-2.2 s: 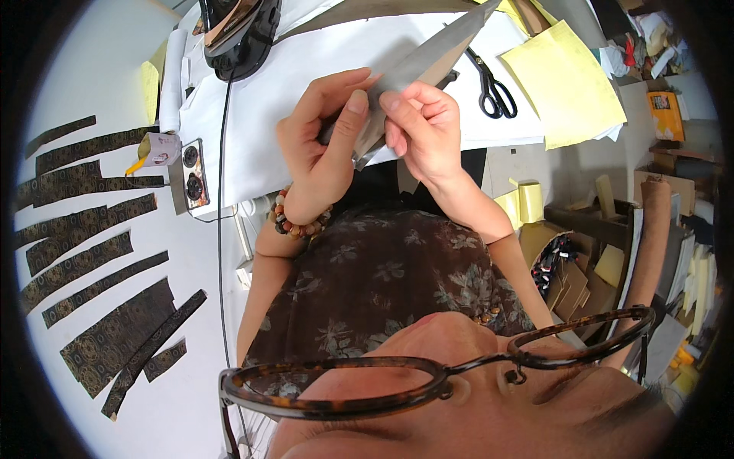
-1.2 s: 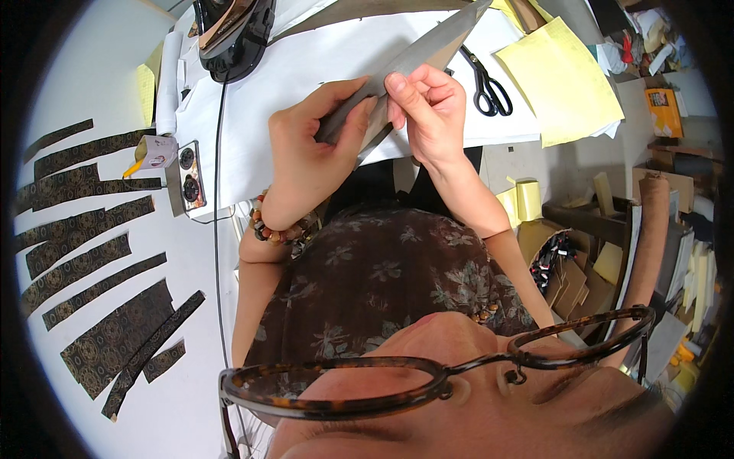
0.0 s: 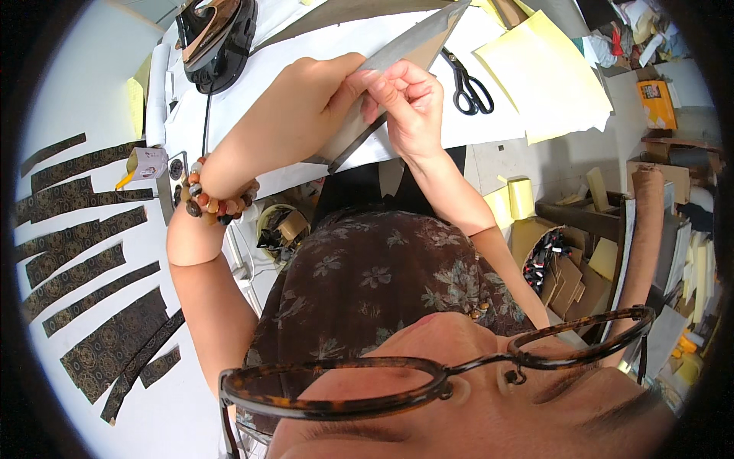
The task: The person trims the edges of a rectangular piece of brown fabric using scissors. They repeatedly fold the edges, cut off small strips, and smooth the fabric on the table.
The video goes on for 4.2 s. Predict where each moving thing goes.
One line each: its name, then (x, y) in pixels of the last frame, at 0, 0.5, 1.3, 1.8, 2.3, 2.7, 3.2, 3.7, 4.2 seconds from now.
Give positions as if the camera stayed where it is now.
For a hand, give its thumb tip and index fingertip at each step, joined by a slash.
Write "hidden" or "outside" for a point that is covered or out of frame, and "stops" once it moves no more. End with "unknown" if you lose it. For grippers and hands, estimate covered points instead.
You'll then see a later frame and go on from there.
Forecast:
brown fabric piece with grey edging: (361, 106) (369, 102) (385, 98) (389, 99) (376, 107) (378, 92) (329, 69) (286, 87) (352, 81)
black tailor's scissors: (460, 72) (460, 72) (460, 72) (460, 72) (460, 72) (460, 72) (456, 72) (497, 76) (394, 120)
left hand: (366, 82)/(353, 85) (366, 85)/(362, 80) (390, 74)/(374, 76) (411, 59)/(389, 57) (442, 43)/(415, 54) (415, 23)/(384, 27) (259, 12)/(276, 26) (191, 78)/(219, 59) (258, 56)/(286, 55)
right hand: (375, 78)/(371, 87) (393, 67)/(389, 74) (413, 61)/(409, 66) (439, 52)/(422, 54) (433, 50)/(429, 51) (465, 79)/(465, 75) (461, 100)/(470, 87) (490, 120)/(504, 105) (438, 178)/(427, 140)

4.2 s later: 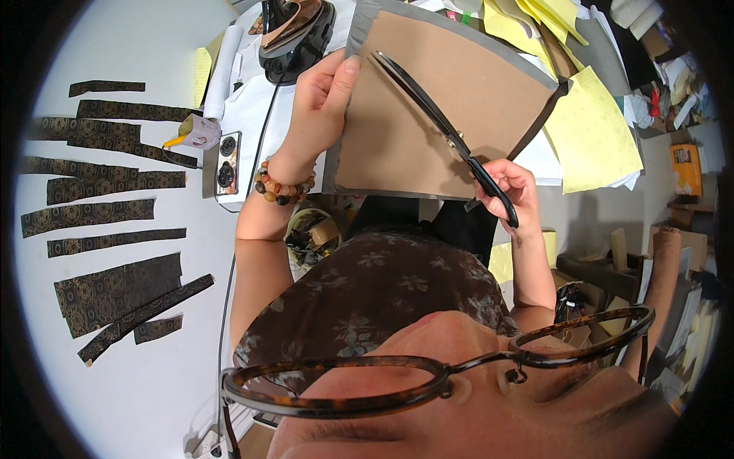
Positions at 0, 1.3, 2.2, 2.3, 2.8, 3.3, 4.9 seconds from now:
brown fabric piece with grey edging: (430, 106) (420, 107) (417, 137) (416, 135) (419, 131) (408, 127) (339, 142)
black tailor's scissors: (461, 147) (526, 126) (518, 129) stops
black and copper iron: (290, 25) (290, 25) (290, 25) (290, 25) (290, 25) (290, 25) (278, 50)
left hand: (354, 62)/(377, 68) (352, 63)/(368, 79) (449, 87)/(424, 93) (459, 82)/(430, 90) (460, 82)/(436, 85) (434, 74)/(419, 87) (352, 143)/(339, 106)
right hand: (484, 207)/(479, 172) (525, 152)/(536, 143) (463, 91)/(461, 84) (462, 91)/(462, 84) (450, 91)/(450, 84) (447, 86)/(445, 77) (282, 6)/outside

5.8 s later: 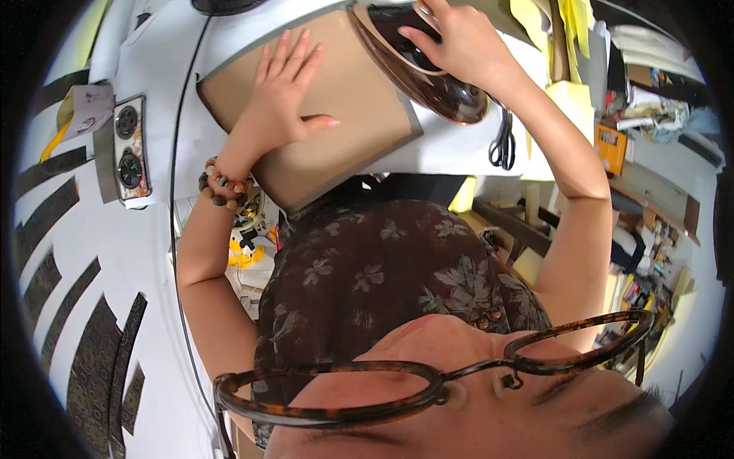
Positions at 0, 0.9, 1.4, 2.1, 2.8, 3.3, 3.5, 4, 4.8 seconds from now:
brown fabric piece with grey edging: (321, 109) (340, 138) (346, 108) (346, 107) (459, 169) (533, 183) (519, 180) (483, 193) (492, 180)
black and copper iron: (415, 63) (422, 118) (379, 40) outside outside stops
left hand: (335, 117)/(326, 46) (348, 116)/(346, 52) (273, 170)/(275, 174) (330, 189)/(307, 163) (650, 308)/(624, 221) (642, 200)/(601, 176) (602, 176)/(570, 157) (522, 160)/(497, 163) (512, 185)/(496, 171)
right hand: (418, 37)/(430, 12) (430, 102)/(448, 78) unknown

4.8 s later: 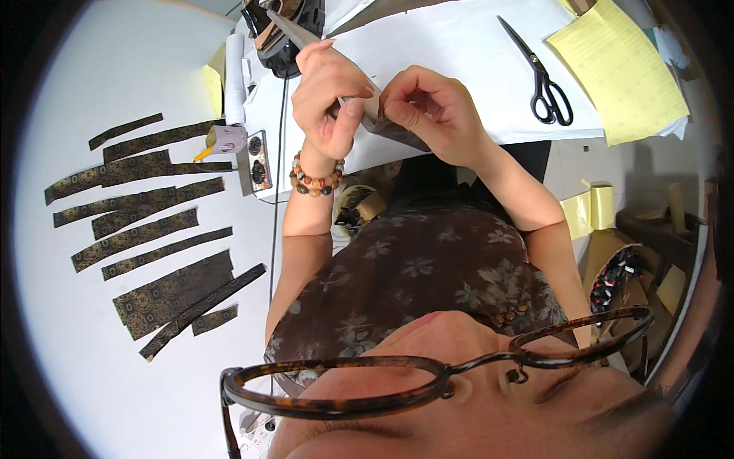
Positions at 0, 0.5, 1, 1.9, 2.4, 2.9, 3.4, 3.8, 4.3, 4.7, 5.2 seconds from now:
brown fabric piece with grey edging: (373, 106) (359, 73) (363, 75) (363, 69) (359, 65) (362, 71) (386, 94) (374, 109) (331, 102) (322, 106) (321, 102)
black tailor's scissors: (538, 68) (538, 68) (538, 68) (538, 68) (538, 68) (538, 68) (538, 68) (532, 68) (497, 77) (441, 99) (431, 100)
left hand: (365, 97)/(364, 96) (364, 117)/(359, 113) (363, 120)/(356, 112) (378, 134)/(343, 95) (373, 140)/(339, 93) (371, 135)/(360, 99) (376, 107)/(361, 114) (359, 93)/(356, 113) (261, 102)/(315, 127) (262, 104)/(310, 122) (254, 102)/(305, 125)
right hand: (383, 113)/(389, 109) (375, 122)/(379, 113) (380, 125)/(396, 127) (367, 117)/(378, 116) (361, 117)/(379, 114) (378, 110)/(394, 111) (423, 78)/(419, 70) (539, 102)/(550, 90) (514, 128)/(518, 90) (480, 141)/(464, 96) (476, 137)/(455, 91)

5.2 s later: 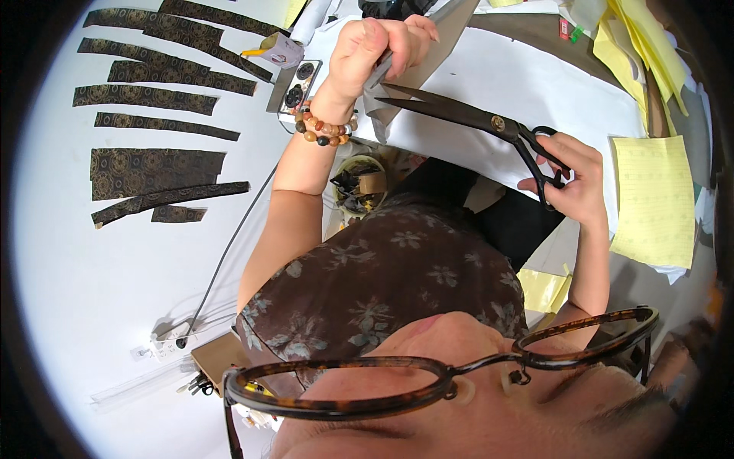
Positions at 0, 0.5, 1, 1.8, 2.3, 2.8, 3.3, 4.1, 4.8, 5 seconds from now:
brown fabric piece with grey edging: (422, 67) (422, 70) (419, 65) (414, 64) (413, 69) (412, 52) (402, 54) (384, 86) (399, 74) (400, 72)
black tailor's scissors: (505, 127) (503, 128) (502, 124) (502, 118) (566, 122) (568, 132) stops
left hand: (367, 23)/(391, 77) (365, 22)/(392, 75) (365, 19)/(384, 71) (363, 6)/(383, 61) (363, 10)/(386, 59) (316, 24)/(368, 65) (331, 30)/(373, 68) (360, 31)/(386, 62) (396, 39)/(384, 63) (398, 39)/(383, 65)
right hand: (523, 182)/(533, 135) (529, 180)/(531, 135) (531, 172)/(532, 132) (532, 160)/(532, 127) (541, 155)/(567, 137) (588, 171)/(594, 145) (516, 84)/(523, 83) (424, 134)/(428, 116) (390, 93)/(409, 94) (390, 90)/(410, 91)

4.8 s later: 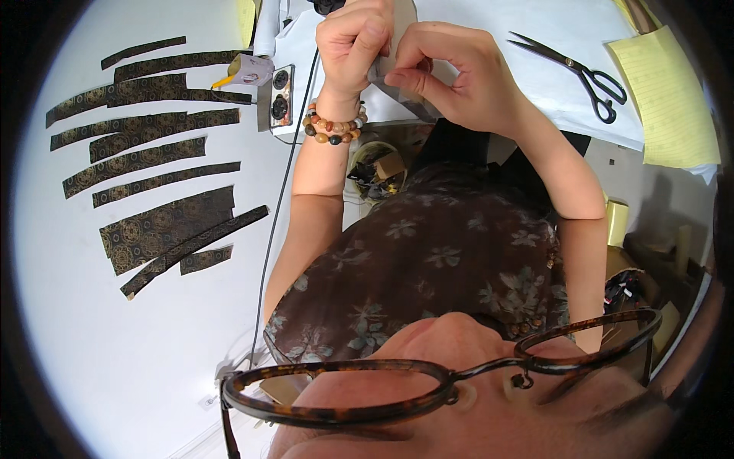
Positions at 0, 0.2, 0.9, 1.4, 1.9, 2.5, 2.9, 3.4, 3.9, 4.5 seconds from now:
brown fabric piece with grey edging: (396, 57) (396, 55) (411, 35) (409, 41) (412, 49) (359, 70) (350, 68) (365, 71) (381, 66) (370, 62)
black tailor's scissors: (575, 65) (575, 65) (575, 65) (575, 65) (575, 65) (575, 65) (575, 65) (575, 65) (580, 72) (489, 88)
left hand: (382, 21)/(373, 50) (384, 20)/(374, 52) (382, 25)/(371, 56) (383, 22)/(371, 54) (374, 22)/(373, 55) outside/(279, 13) outside/(280, 5) outside outside outside
right hand: (391, 81)/(413, 77) (391, 77)/(413, 73) (391, 98)/(413, 96) (378, 83)/(406, 77) (384, 74)/(406, 70) (392, 28)/(393, 19) (462, 21)/(462, 16) (519, 13)/(516, 7) (609, 111)/(605, 86) (529, 164)/(502, 119)

